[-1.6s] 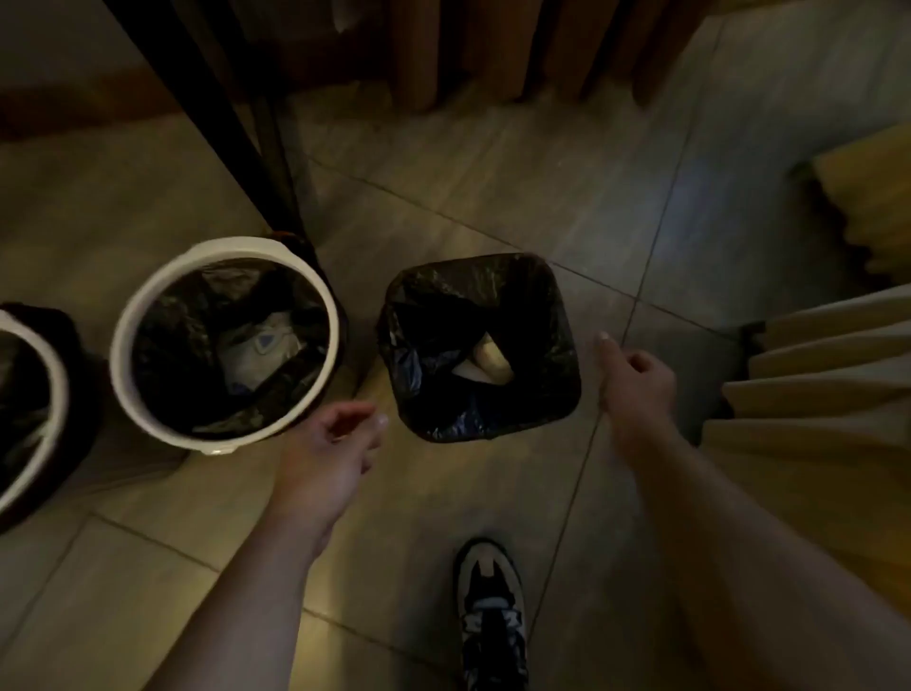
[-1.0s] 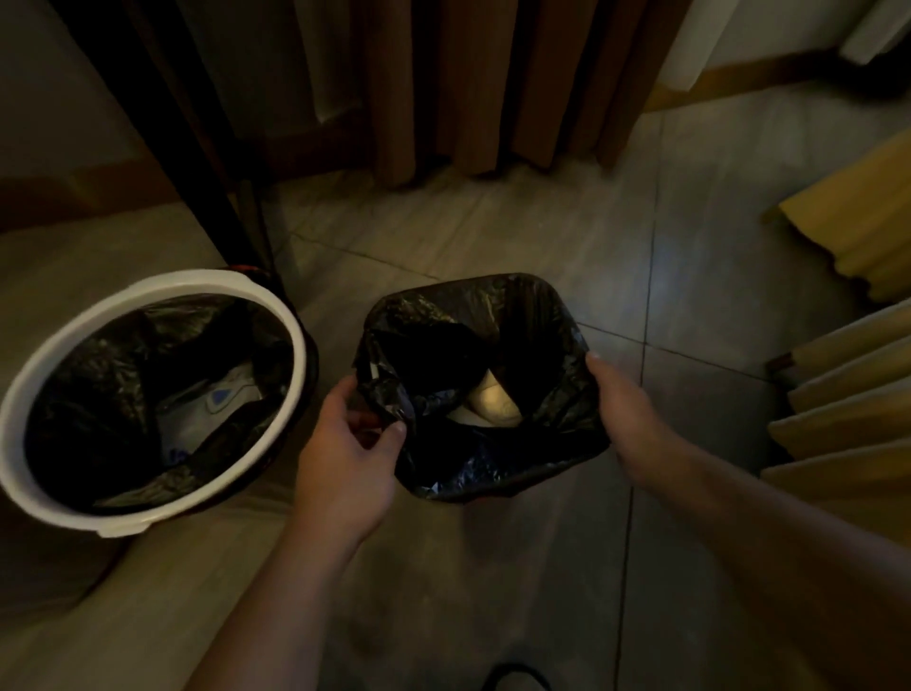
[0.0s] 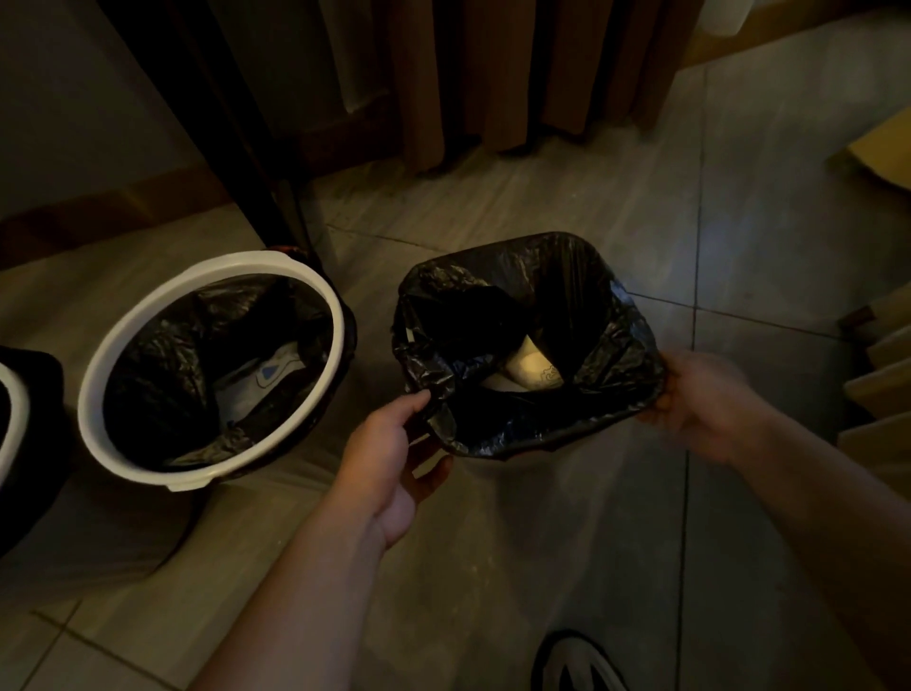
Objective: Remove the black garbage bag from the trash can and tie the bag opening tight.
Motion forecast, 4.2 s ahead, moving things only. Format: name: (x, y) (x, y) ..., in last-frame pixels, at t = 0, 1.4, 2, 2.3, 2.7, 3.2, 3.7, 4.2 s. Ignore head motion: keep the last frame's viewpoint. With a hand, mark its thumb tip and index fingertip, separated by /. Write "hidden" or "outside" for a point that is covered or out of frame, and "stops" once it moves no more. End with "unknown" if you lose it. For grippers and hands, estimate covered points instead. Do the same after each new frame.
left hand: (429, 397)/(443, 397) (436, 383)/(441, 390) (435, 380)/(444, 385) (436, 379)/(443, 383) (419, 378)/(427, 394) (428, 392)/(422, 385) (399, 339)/(421, 351) (408, 293)/(419, 283)
right hand: (647, 362)/(620, 363) (660, 348)/(648, 355) (655, 378)/(659, 385) (635, 363)/(651, 397) (652, 329)/(647, 347) (641, 302)/(636, 312) (630, 229)/(630, 247) (597, 250)/(586, 252)

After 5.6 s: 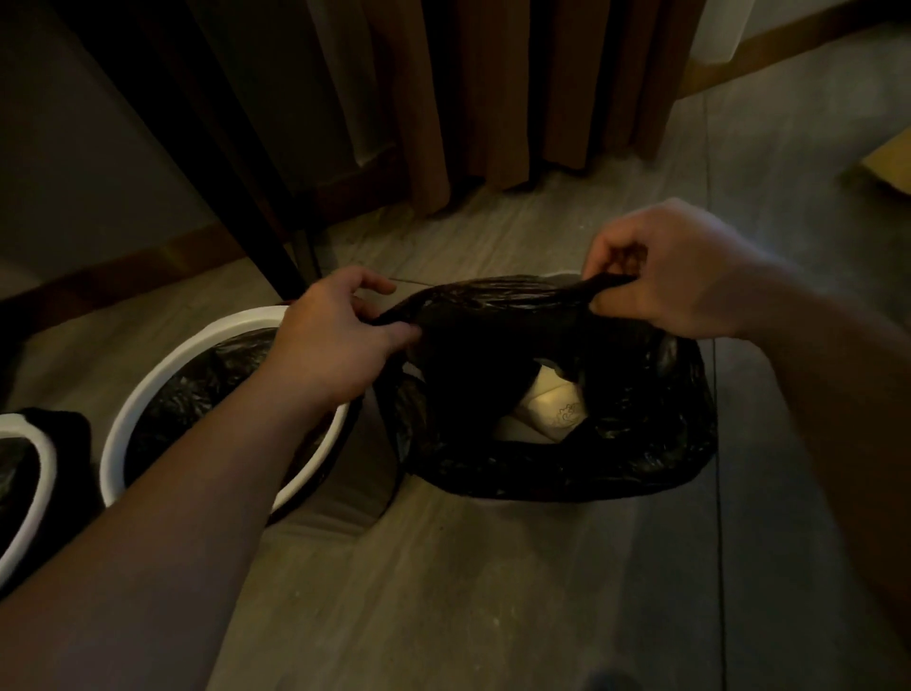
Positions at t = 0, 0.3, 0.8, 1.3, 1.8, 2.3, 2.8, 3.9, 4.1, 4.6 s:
black garbage bag with red drawstring: (548, 388) (543, 396) (543, 409) (542, 406) (540, 407) (522, 410) (512, 423) (582, 414) (569, 399) (543, 426)
left hand: (418, 328)/(399, 282) (439, 414)/(375, 338) (535, 514)/(529, 502) (547, 472)/(563, 476) (529, 488)/(486, 440) (433, 516)/(423, 494) (376, 580)/(369, 571) (490, 145)/(542, 191) (375, 113)/(509, 174) (307, 27)/(510, 110)
right hand: (584, 307)/(583, 285) (557, 308)/(562, 303) (561, 331)/(563, 294) (574, 322)/(576, 297) (553, 333)/(555, 313) (574, 279)/(584, 269) (620, 195)/(629, 184) (562, 227)/(544, 166) (568, 268)/(602, 143) (461, 313)/(469, 306)

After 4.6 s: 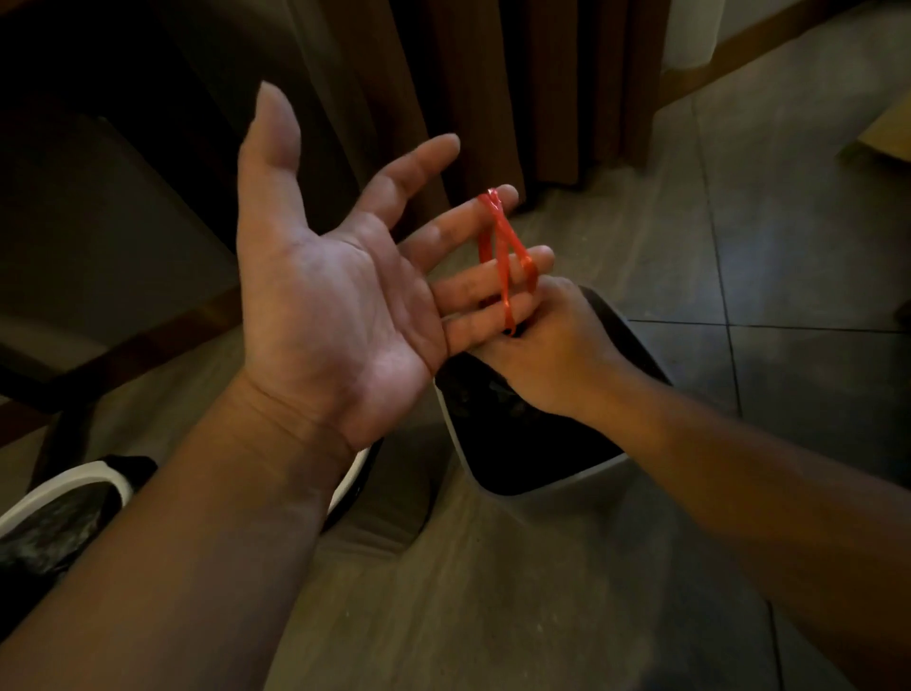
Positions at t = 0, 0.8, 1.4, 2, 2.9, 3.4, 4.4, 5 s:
black garbage bag with red drawstring: (530, 416) (531, 417) (527, 410) (543, 420) (534, 424) (526, 423) (512, 432) (517, 425)
left hand: (307, 142)/(468, 166) (368, 149)/(402, 164) (403, 270)/(381, 211) (329, 221)/(344, 255) (494, 224)/(537, 281) (473, 249)/(473, 269) (451, 340)/(434, 331) (399, 331)/(419, 370)
right hand: (455, 330)/(461, 323) (449, 373)/(460, 346) (535, 205)/(508, 244) (608, 156)/(593, 197) (537, 236)/(520, 218) (537, 254)/(535, 232) (466, 313)/(445, 305) (530, 241)/(529, 202)

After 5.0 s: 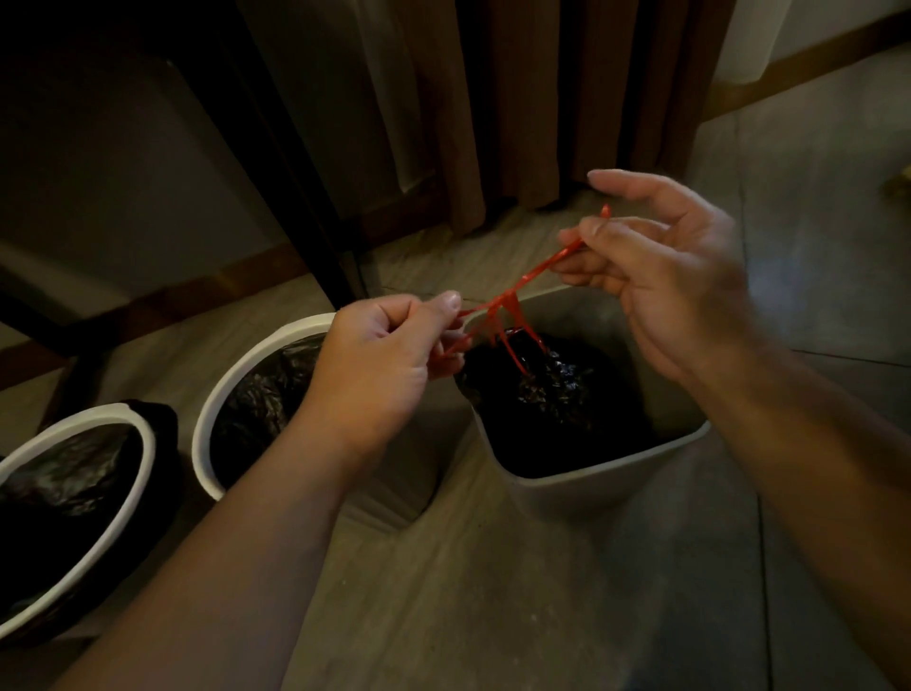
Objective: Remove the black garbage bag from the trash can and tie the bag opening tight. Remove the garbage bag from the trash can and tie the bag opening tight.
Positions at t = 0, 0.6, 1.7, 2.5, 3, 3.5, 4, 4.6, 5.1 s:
black garbage bag with red drawstring: (558, 403) (558, 398) (570, 404) (581, 351) (645, 414) (873, 643) (597, 597) (600, 615) (551, 551)
white trash can rim ring: (296, 413) (296, 413) (296, 413) (296, 413) (296, 413) (296, 413) (296, 413) (296, 413) (271, 420)
left hand: (452, 297)/(468, 338) (407, 391)/(403, 436) (535, 253)/(542, 238) (538, 481)/(530, 474) (527, 458)/(523, 446) (533, 546)/(510, 422) (402, 521)/(411, 497) (306, 516)/(308, 491) (258, 518)/(272, 492)
right hand: (592, 223)/(594, 185) (653, 259)/(664, 258) (570, 246)/(563, 228) (581, 274)/(597, 228) unknown

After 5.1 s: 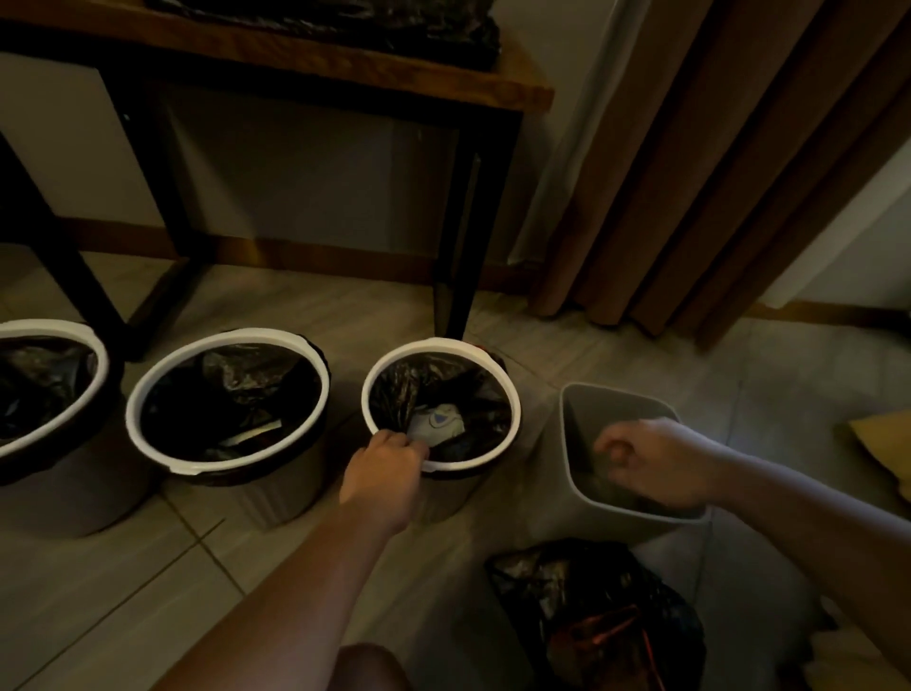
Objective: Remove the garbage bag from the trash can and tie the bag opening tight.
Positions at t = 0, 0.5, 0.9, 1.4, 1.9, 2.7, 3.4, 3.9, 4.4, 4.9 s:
black garbage bag with red drawstring: (443, 406) (443, 406) (444, 411) (448, 418) (442, 423) (433, 426) (444, 420) (447, 414) (446, 413) (432, 423)
white trash can rim ring: (441, 405) (448, 373) (483, 284) (474, 276) (458, 317) stops
left hand: (416, 466)/(425, 452) (432, 404)/(431, 373) (393, 446)/(369, 436) (407, 470)/(391, 460) (409, 475)/(384, 460) (414, 454)/(388, 400) (389, 451)/(396, 420) (377, 431)/(394, 392) (368, 389)/(396, 371) (332, 420)/(336, 404)
right hand: (602, 478)/(584, 460) (483, 419)/(481, 420) (533, 290)/(537, 264) (526, 297)/(534, 274) (483, 353)/(482, 356) (471, 363)/(473, 367) (462, 361)/(465, 368) (468, 344)/(458, 338) (453, 349)/(452, 343) (480, 400)/(481, 375)

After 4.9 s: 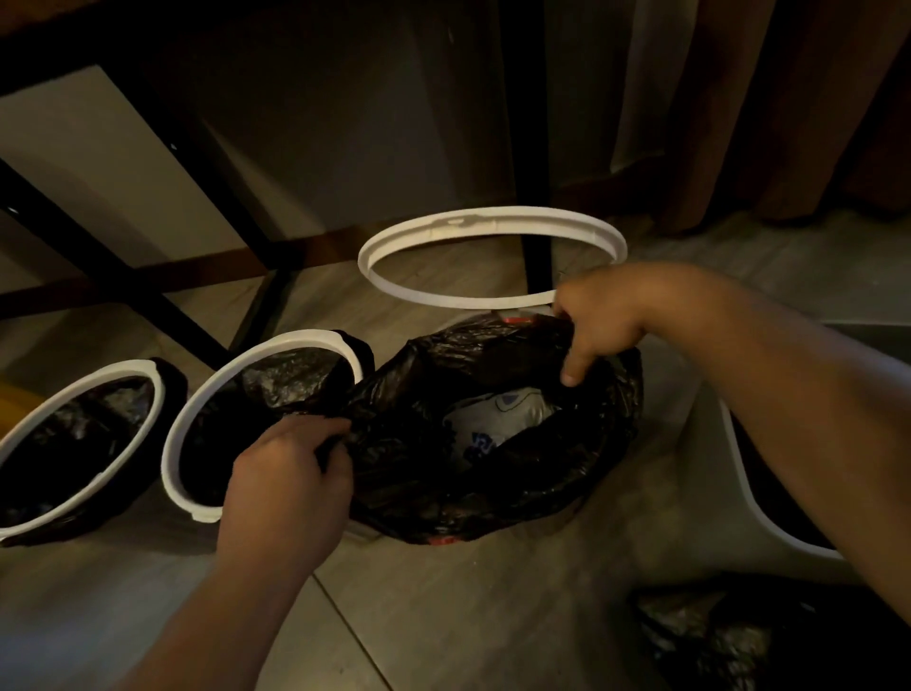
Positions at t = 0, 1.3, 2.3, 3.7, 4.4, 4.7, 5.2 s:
black garbage bag with red drawstring: (495, 425) (461, 427) (500, 426) (497, 436) (483, 442) (482, 447) (477, 451)
left hand: (339, 446)/(346, 422) (419, 509)/(396, 525) (345, 339)/(403, 345) (268, 207)/(373, 251) (344, 234)/(351, 247) (338, 229)/(341, 252) (340, 341)/(316, 313)
right hand: (564, 383)/(564, 341) (451, 318)/(450, 318) (439, 343)/(434, 346) (420, 412)/(416, 385) (405, 428)/(398, 385) (404, 381)/(431, 414) (407, 423)/(409, 406)

